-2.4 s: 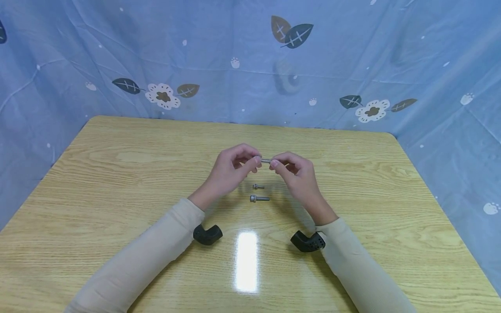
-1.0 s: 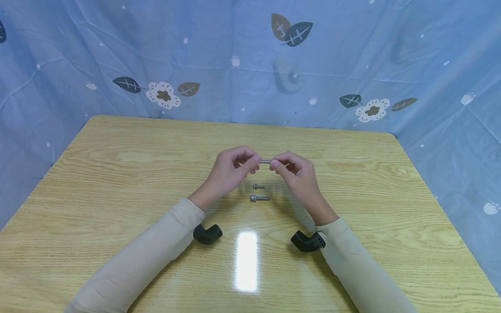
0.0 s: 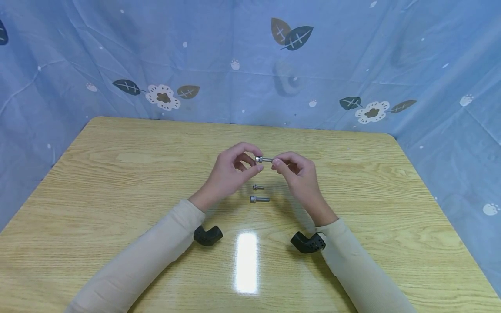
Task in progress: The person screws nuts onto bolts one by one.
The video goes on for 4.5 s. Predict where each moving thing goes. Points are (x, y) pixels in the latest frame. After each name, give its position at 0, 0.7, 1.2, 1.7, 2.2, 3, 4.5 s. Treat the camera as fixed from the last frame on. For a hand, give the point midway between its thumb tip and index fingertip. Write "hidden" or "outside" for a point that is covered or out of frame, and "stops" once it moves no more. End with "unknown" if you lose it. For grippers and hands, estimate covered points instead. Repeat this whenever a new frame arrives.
long silver bolt with nut: (265, 160) (264, 164) (265, 164) (265, 162) (264, 161) (262, 166) (256, 179)
left hand: (264, 161) (263, 165) (263, 165) (262, 162) (259, 160) (257, 166) (251, 179)
right hand: (275, 162) (274, 165) (274, 167) (275, 164) (274, 161) (272, 167) (266, 180)

